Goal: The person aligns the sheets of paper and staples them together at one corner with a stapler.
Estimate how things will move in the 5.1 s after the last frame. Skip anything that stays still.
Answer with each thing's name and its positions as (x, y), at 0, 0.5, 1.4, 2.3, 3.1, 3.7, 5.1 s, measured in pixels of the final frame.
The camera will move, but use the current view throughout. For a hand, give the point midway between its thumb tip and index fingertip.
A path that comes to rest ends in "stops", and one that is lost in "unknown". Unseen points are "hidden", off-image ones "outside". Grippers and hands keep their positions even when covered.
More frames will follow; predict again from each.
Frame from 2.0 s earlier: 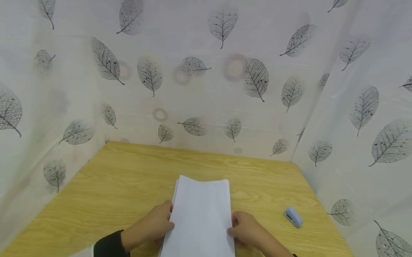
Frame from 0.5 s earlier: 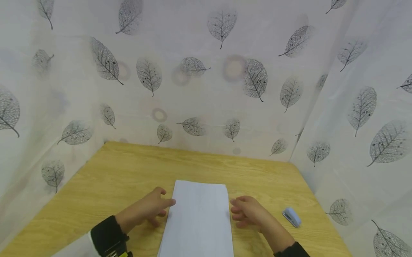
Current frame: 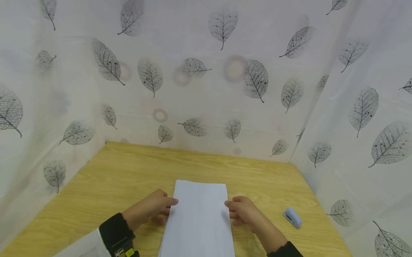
stack of white paper: (199, 218) (199, 215) (209, 172) (210, 179) (210, 180) (205, 201) (203, 217)
left hand: (170, 201) (174, 202) (177, 162) (183, 180) (183, 186) (179, 195) (179, 222)
right hand: (230, 202) (228, 205) (241, 172) (233, 187) (232, 192) (231, 203) (269, 195)

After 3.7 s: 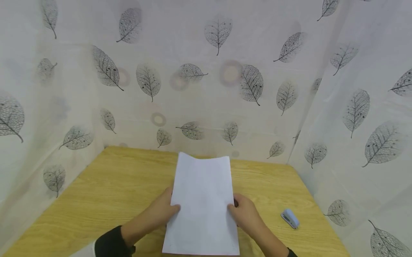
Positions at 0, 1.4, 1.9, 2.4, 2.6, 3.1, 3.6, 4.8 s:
stack of white paper: (203, 203) (201, 219) stops
small light blue stapler: (290, 218) hidden (286, 214) (265, 198) (256, 191) (231, 188) hidden hidden
left hand: (177, 197) (177, 224) stops
right hand: (228, 204) (266, 196) (286, 216) unknown

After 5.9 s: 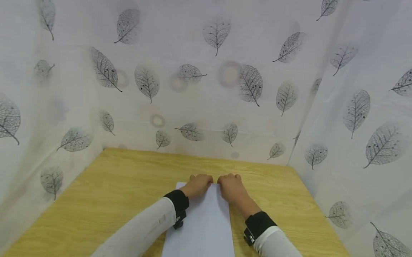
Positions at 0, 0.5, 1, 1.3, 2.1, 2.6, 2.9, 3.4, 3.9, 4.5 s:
left hand: (211, 185) (213, 187) (214, 186) (214, 186) (214, 186) (214, 187) (213, 186) (214, 187) (210, 188) (187, 189)
right hand: (220, 185) (224, 183) (230, 190) (229, 192) (224, 189) (217, 174) (215, 172) (215, 175) (212, 178) (210, 180)

